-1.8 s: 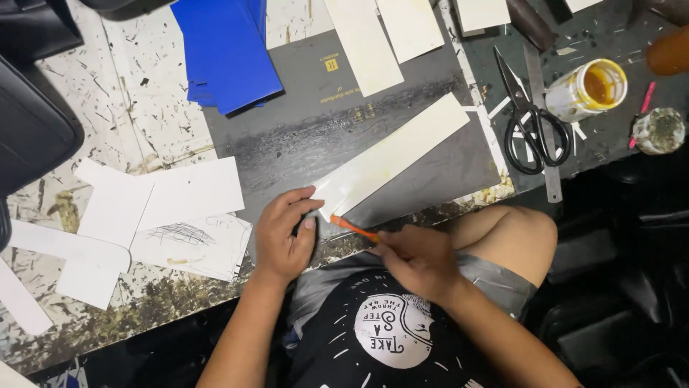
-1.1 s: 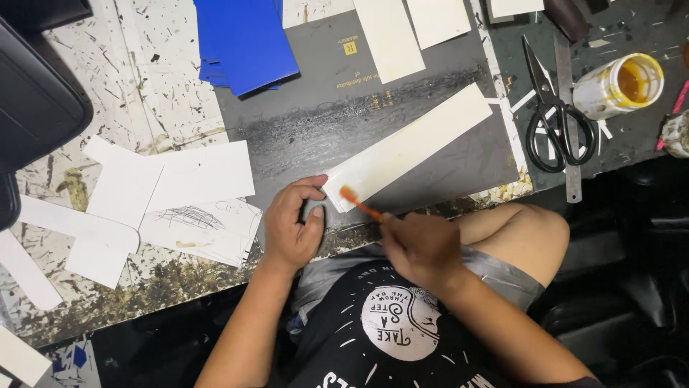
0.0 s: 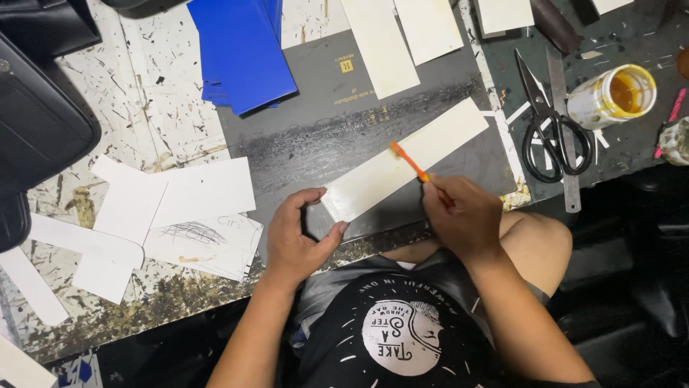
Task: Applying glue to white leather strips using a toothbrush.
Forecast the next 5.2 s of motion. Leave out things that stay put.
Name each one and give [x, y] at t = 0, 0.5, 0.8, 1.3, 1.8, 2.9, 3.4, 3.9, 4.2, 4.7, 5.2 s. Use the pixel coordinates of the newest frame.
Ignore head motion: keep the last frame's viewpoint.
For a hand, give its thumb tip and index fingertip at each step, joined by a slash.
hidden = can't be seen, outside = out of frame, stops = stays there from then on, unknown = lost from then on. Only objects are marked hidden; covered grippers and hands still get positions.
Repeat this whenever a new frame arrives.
orange toothbrush: [421, 174] [436, 176] [370, 228] [369, 238] [480, 158] [485, 140] [368, 241] [364, 239] [364, 238] [360, 232] [359, 227]
white leather strip: [405, 160] [401, 158] [399, 156] [400, 153] [393, 151] [379, 148] [380, 146] [381, 141] [382, 139] [371, 130] [374, 135]
left hand: [345, 221]/[315, 195] [341, 220]/[312, 193] [321, 215]/[309, 189] [305, 211]/[308, 182] [342, 217]/[316, 180] [326, 215]/[307, 189] [320, 214]/[305, 189] [314, 206]/[303, 187] [310, 195]/[301, 183] [289, 158]/[277, 147] [331, 110]/[308, 79]
right hand: [422, 187]/[428, 188] [426, 199]/[435, 193] [379, 233]/[386, 247] [382, 244]/[385, 252] [482, 173]/[485, 170] [459, 147]/[458, 147] [363, 231]/[372, 228] [361, 225]/[373, 225] [361, 225]/[373, 225] [360, 224]/[372, 223] [370, 223]/[370, 220]

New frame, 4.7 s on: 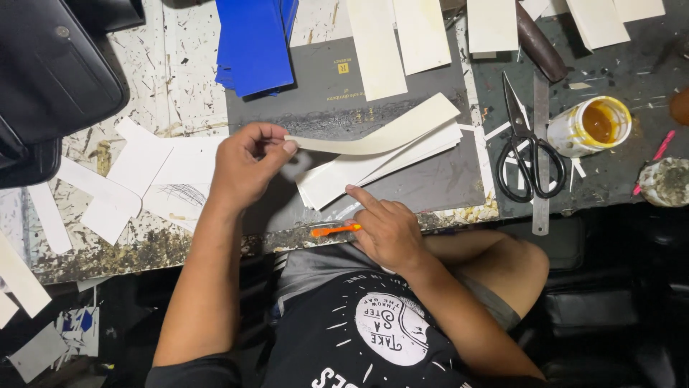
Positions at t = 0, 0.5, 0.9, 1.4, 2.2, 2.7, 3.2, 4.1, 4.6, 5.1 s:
orange toothbrush: [347, 227] [348, 223] [346, 222] [346, 224] [348, 223] [348, 221] [345, 231] [530, 133] hidden hidden
white leather strip: [377, 140] [370, 138] [390, 105] [192, 21] [37, 248] [47, 242] [47, 242] hidden hidden hidden
white leather strip: [382, 162] [382, 162] [382, 162] [382, 162] [382, 162] [382, 162] [382, 162] [390, 162] [388, 168] [396, 167]
left hand: [292, 148]/[285, 138] [321, 101]/[306, 74] [341, 72]/[326, 36] [79, 112]/outside [57, 305]/[50, 304] [75, 304]/[68, 302] [187, 237]/[162, 238] [342, 214]/[328, 187] [344, 212]/[327, 186] [344, 213]/[334, 189]
right hand: [347, 219]/[360, 222] [359, 222]/[358, 219] [359, 224]/[358, 219] [356, 221]/[356, 221] [353, 223]/[351, 221] [353, 219]/[352, 218] [343, 221]/[352, 223] [532, 148]/[557, 123] [479, 150]/[452, 107] [484, 161]/[464, 94]

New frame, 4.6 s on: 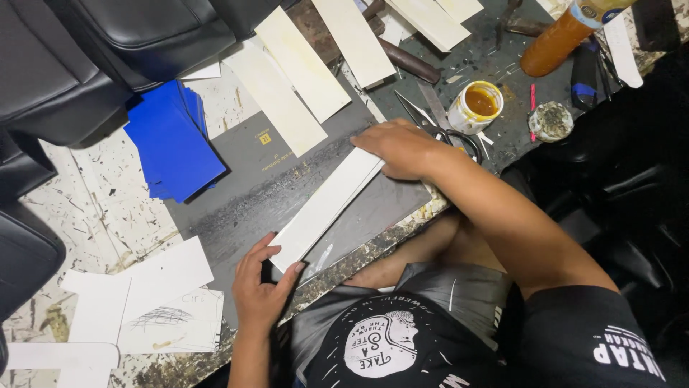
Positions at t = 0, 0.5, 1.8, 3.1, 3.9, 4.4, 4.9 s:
orange toothbrush: hidden hidden [379, 142] [529, 115] [403, 190] [422, 163] [404, 154]
left hand: [303, 267]/[277, 250] [303, 267]/[285, 249] [305, 270]/[286, 251] [305, 275]/[292, 255] stops
right hand: [391, 164]/[355, 138] [400, 171]/[359, 125] [394, 170]/[364, 126] [542, 121]/[541, 118] [409, 202]/[407, 191] [425, 174]/[427, 167] [408, 165]/[409, 157]

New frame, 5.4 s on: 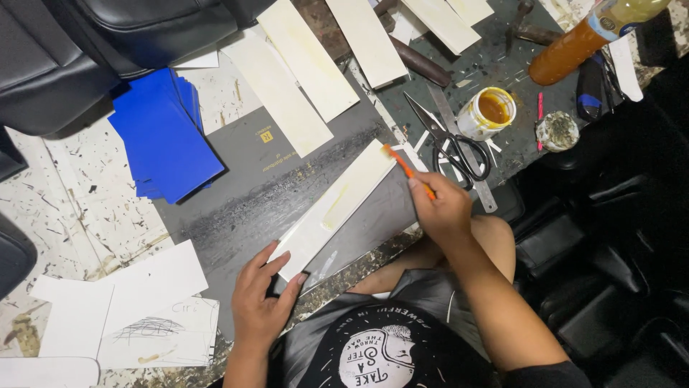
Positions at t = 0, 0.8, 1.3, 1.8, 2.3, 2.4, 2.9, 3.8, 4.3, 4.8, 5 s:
orange toothbrush: [410, 174] [344, 239] [325, 243] [410, 165] [403, 154] [400, 155] [526, 116] [466, 175] [363, 221] [324, 252] [326, 239]
left hand: [304, 279]/[286, 256] [306, 275]/[284, 263] [297, 279]/[281, 262] [296, 277]/[280, 261] [297, 279]/[281, 269] [297, 279]/[280, 272] [296, 281]/[281, 271] [285, 279]/[279, 269] [284, 268]/[276, 271] [286, 268]/[275, 277] [286, 270]/[273, 279]
right hand: [416, 183]/[418, 174] [351, 249]/[352, 240] [340, 242]/[335, 240] [415, 178]/[417, 170] [408, 166]/[409, 157] [405, 168]/[404, 160] [525, 133]/[528, 126] [478, 193]/[477, 184] [363, 235]/[364, 233] [329, 263]/[338, 264] [331, 252]/[336, 250]

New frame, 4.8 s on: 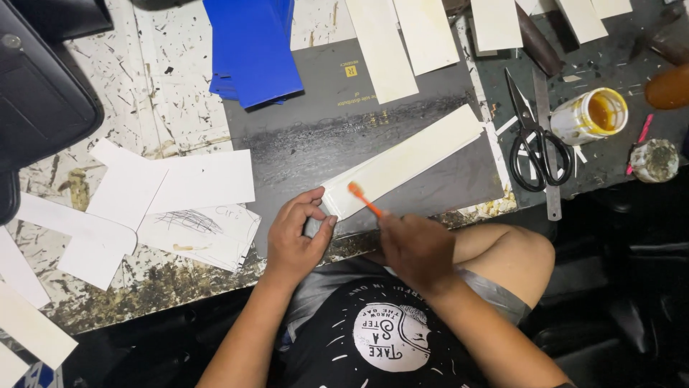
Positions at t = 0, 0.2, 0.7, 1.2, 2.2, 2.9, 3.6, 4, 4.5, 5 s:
orange toothbrush: [377, 211] [384, 198] [356, 213] [409, 186] [501, 119] [385, 193] [366, 219] [374, 217] [411, 205] [508, 108]
stack of white leather strips: [405, 165] [404, 166] [402, 163] [395, 171] [393, 148] stops
left hand: [335, 214]/[322, 219] [335, 216]/[320, 221] [333, 215]/[317, 223] [334, 217]/[317, 220] [351, 204]/[322, 143] [346, 213]/[308, 165] [351, 215]/[312, 164] [353, 223]/[314, 165] [352, 218]/[323, 165] [359, 199]/[337, 168]
right hand: [379, 224]/[387, 227] [386, 213]/[390, 213] [367, 217]/[373, 220] [412, 197]/[415, 198] [502, 133]/[502, 126] [387, 206]/[388, 198] [372, 226]/[383, 230] [380, 225]/[390, 231] [420, 216]/[422, 202] [500, 126]/[506, 118]

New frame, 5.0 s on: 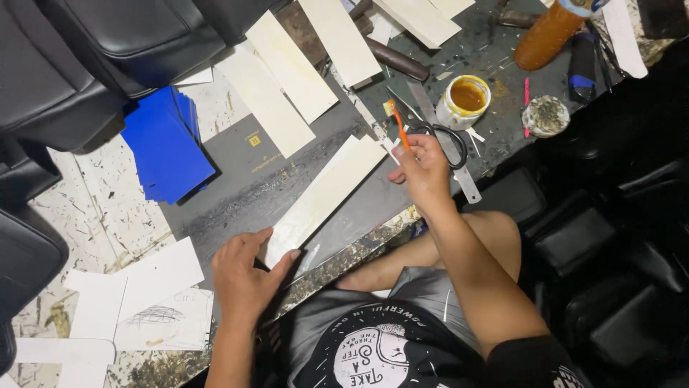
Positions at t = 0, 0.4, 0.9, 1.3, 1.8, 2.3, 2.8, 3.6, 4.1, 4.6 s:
orange toothbrush: [403, 135] [390, 140] [384, 139] [384, 142] [382, 142] [375, 146] [377, 155] stops
white leather strip: [325, 202] [329, 201] [327, 201] [322, 201] [323, 197] [326, 191] [246, 207] outside outside outside
white leather strip: hidden hidden hidden hidden hidden [346, 192] [325, 190] [329, 182] [325, 186] [325, 189]
left hand: [297, 255]/[270, 234] [294, 256]/[270, 235] [295, 262]/[272, 239] [298, 262]/[274, 239] [299, 260]/[274, 236] [302, 254]/[277, 233] [249, 277]/[220, 259] outside outside outside
right hand: [400, 151]/[407, 142] [390, 160]/[395, 141] [384, 159]/[389, 142] [376, 161]/[387, 143] [354, 178]/[386, 144] [346, 189]/[382, 149] [352, 171]/[380, 150] [380, 158]/[383, 151] [376, 165]/[380, 153] [380, 170]/[385, 155]

